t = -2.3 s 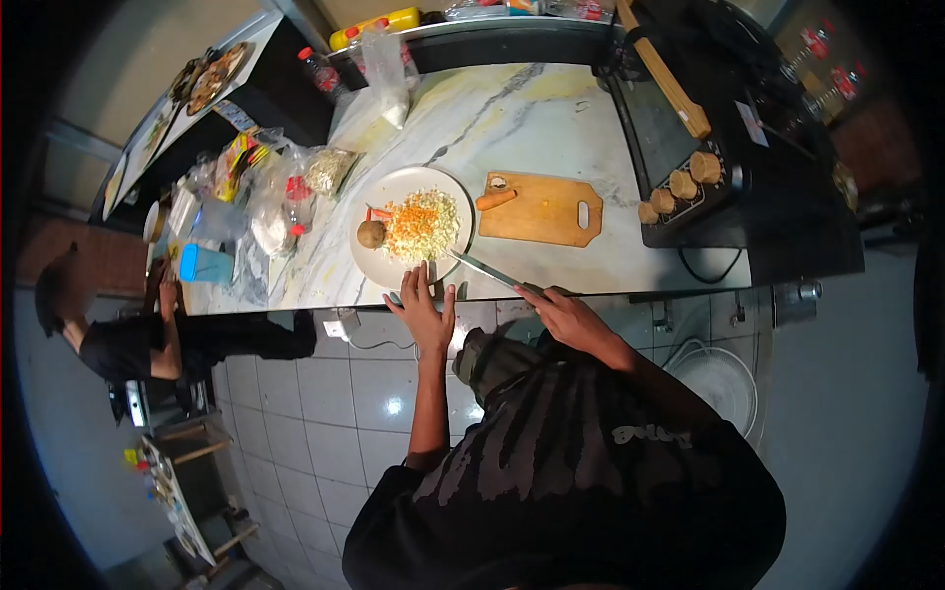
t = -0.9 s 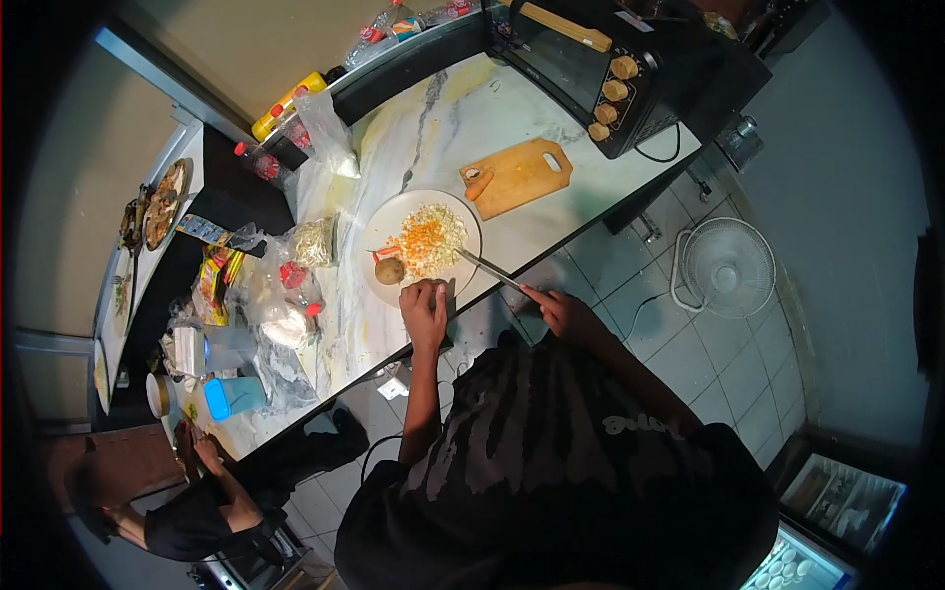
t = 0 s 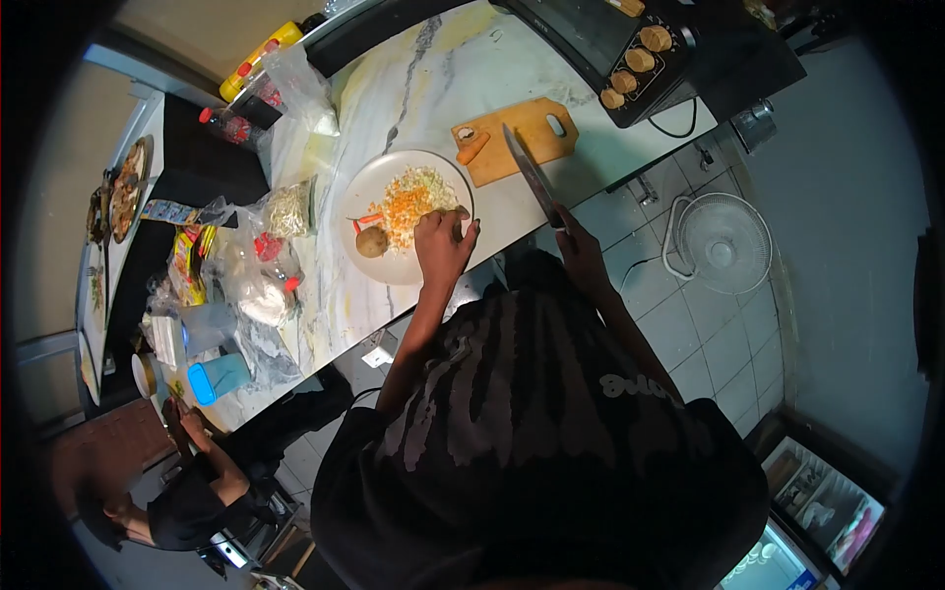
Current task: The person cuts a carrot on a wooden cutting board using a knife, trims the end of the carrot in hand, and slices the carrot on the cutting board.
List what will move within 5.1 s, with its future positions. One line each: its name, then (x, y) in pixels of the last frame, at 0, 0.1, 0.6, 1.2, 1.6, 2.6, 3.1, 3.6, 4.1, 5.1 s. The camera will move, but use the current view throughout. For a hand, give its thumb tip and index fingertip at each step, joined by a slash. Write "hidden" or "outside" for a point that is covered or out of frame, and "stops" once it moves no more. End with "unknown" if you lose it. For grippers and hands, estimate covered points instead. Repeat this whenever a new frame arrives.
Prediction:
kitchen knife: (536, 180) (553, 167) (546, 140) (536, 135) (534, 139) (535, 137) (531, 137) (528, 138) (528, 140) (576, 137)
left hand: (474, 223)/(465, 215) (472, 208)/(464, 202) (513, 132)/(506, 121) (520, 127)/(510, 128) (518, 125)/(510, 126) (519, 123)/(511, 123) (519, 125)/(509, 126) (515, 127)/(508, 125) (513, 133)/(511, 125) (510, 128)/(520, 114)
right hand: (557, 231)/(556, 198) (568, 219)/(567, 189) (572, 178)/(564, 149) (565, 172)/(557, 145) (566, 179)/(556, 153) (560, 183)/(553, 142) (557, 182)/(551, 141) (565, 185)/(547, 143) (571, 181)/(551, 149) (589, 169)/(586, 169)

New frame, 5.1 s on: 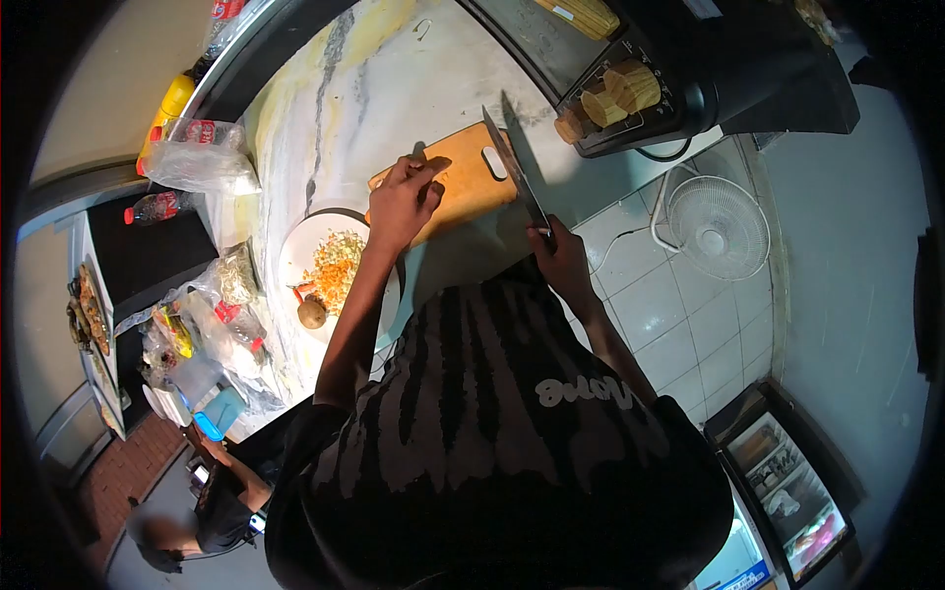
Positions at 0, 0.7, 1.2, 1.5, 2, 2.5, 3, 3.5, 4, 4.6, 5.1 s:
kitchen knife: (520, 180) (518, 171) (485, 186) (481, 193) (483, 194) (487, 195) (485, 199) (479, 201) (475, 197) (488, 198) (461, 214)
left hand: (432, 181)/(445, 160) (439, 181)/(437, 166) (441, 180)/(438, 173) (446, 182)/(440, 175) (448, 180)/(442, 172) (456, 184)/(446, 173) (456, 183)/(450, 174) (456, 181)/(450, 177) (453, 182)/(445, 177) (454, 180)/(445, 177) (419, 188)/(413, 180)
right hand: (531, 227)/(531, 220) (531, 219)/(532, 211) (514, 235)/(512, 204) (514, 243)/(507, 210) (519, 245)/(510, 211) (524, 245)/(514, 210) (517, 249)/(507, 210) (516, 261)/(502, 215) (509, 250)/(499, 209) (524, 235)/(514, 201) (502, 247)/(487, 218)

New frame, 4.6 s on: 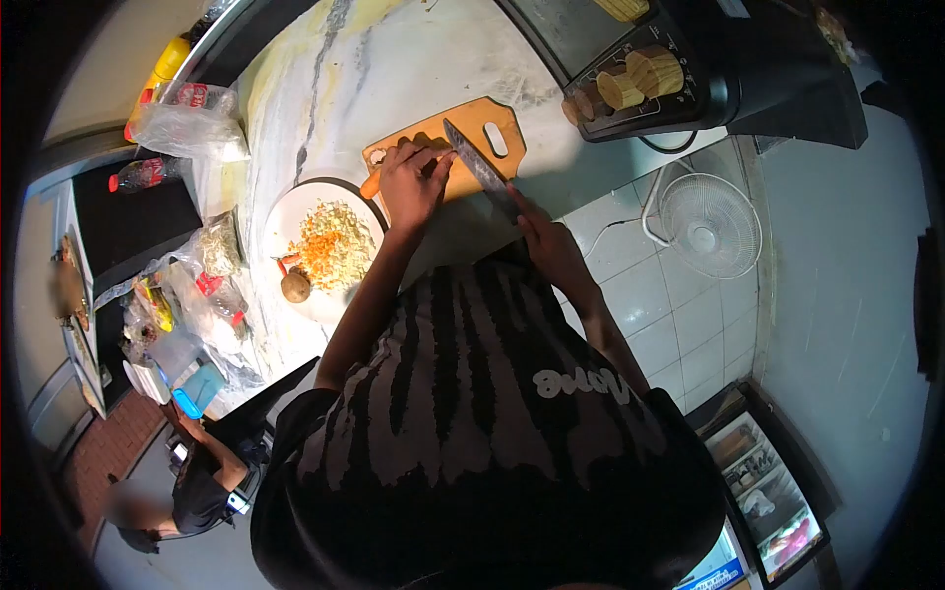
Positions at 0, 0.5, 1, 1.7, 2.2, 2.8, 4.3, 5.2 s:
kitchen knife: (486, 176) (457, 190) (357, 260) (505, 163) (495, 183) (367, 271) (541, 143) (433, 98)
carrot: (371, 184) (371, 184) (371, 184) (371, 184) (371, 184) (371, 184) (371, 184) (391, 171)
left hand: (452, 155)/(443, 151) (415, 160)/(409, 152) (359, 264)/(316, 247) (458, 158)/(452, 139) (465, 153)/(461, 146) (308, 249)/(299, 239) (293, 224)/(275, 222) (397, 163)/(385, 150)
right hand: (521, 215)/(512, 180) (498, 226)/(484, 195) (394, 259)/(362, 240) (534, 202)/(526, 164) (516, 223)/(512, 184) (409, 293)/(386, 258) (533, 190)/(531, 189) (457, 131)/(451, 125)

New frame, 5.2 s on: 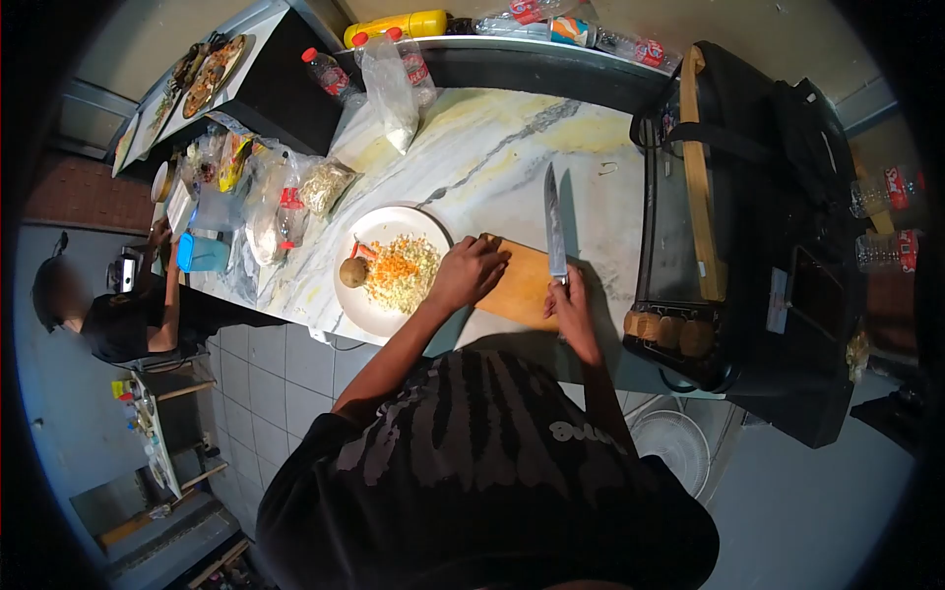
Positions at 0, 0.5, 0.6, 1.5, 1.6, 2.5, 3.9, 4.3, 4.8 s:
kitchen knife: (555, 240) (537, 293) (536, 289) (522, 312) (521, 311) (524, 306) (517, 305) stops
left hand: (500, 263)/(500, 247) (504, 268)/(505, 254) (509, 274)/(510, 261) (507, 272)/(506, 263) (507, 274)/(505, 264) stops
right hand: (551, 275)/(550, 267) (534, 321)/(538, 289) (541, 330)/(543, 299) (531, 353)/(528, 324) (526, 354)/(526, 325) (529, 358)/(529, 320) (524, 368)/(529, 323) (526, 366)/(534, 316) (528, 365)/(533, 316)

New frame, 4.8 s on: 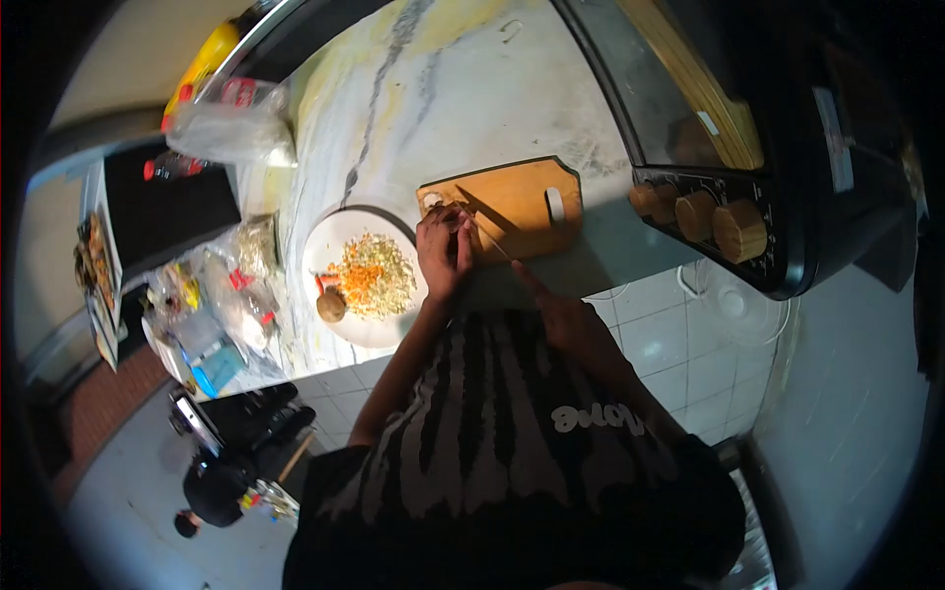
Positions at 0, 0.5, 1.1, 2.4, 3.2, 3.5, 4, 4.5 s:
kitchen knife: (495, 243) (495, 243) (491, 227) (515, 272) (612, 301) (594, 275) (523, 236) (522, 237)
carrot: (459, 218) (459, 220) (458, 220) hidden (438, 235) stops
small carrot slice: hidden hidden hidden (489, 265) (504, 232) (509, 221) (498, 192) (503, 197)
left hand: (466, 221)/(462, 216) (466, 224)/(463, 218) (466, 219)/(464, 213) (480, 284)/(489, 269) (520, 228)/(525, 213) (506, 220)/(505, 205) (504, 198)/(497, 180) (511, 200)/(506, 179)
right hand: (545, 307)/(520, 254) (543, 307)/(518, 254) (538, 278)/(519, 241) (575, 316)/(565, 291) (613, 341)/(623, 312) (599, 308)/(605, 275) (546, 289)/(538, 255) (531, 289)/(531, 255)

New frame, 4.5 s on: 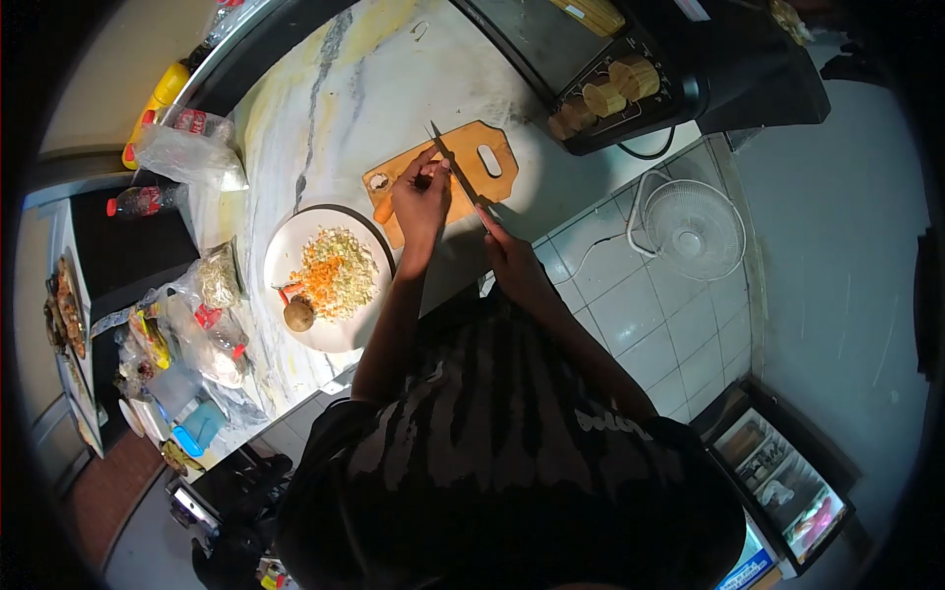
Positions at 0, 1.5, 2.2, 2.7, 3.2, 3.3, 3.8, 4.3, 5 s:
kitchen knife: (465, 187) (464, 191) (519, 188) (538, 241) (535, 247) (528, 241) (485, 230) (474, 212) (466, 203)
small carrot slice: (440, 161) (438, 175) (449, 182) (449, 188) (449, 195) stops
left hand: (447, 159)/(439, 146) (435, 185)/(434, 165) (447, 189)/(448, 173) (458, 201)/(450, 186) (453, 203)/(444, 194) stops
right hand: (487, 233)/(478, 203) (487, 231)/(477, 200) (535, 231)/(533, 197) (559, 286)/(550, 258) (553, 295)/(546, 272) (549, 292)/(544, 264) (513, 269)/(498, 238) (501, 265)/(492, 238) (499, 254)/(487, 223)

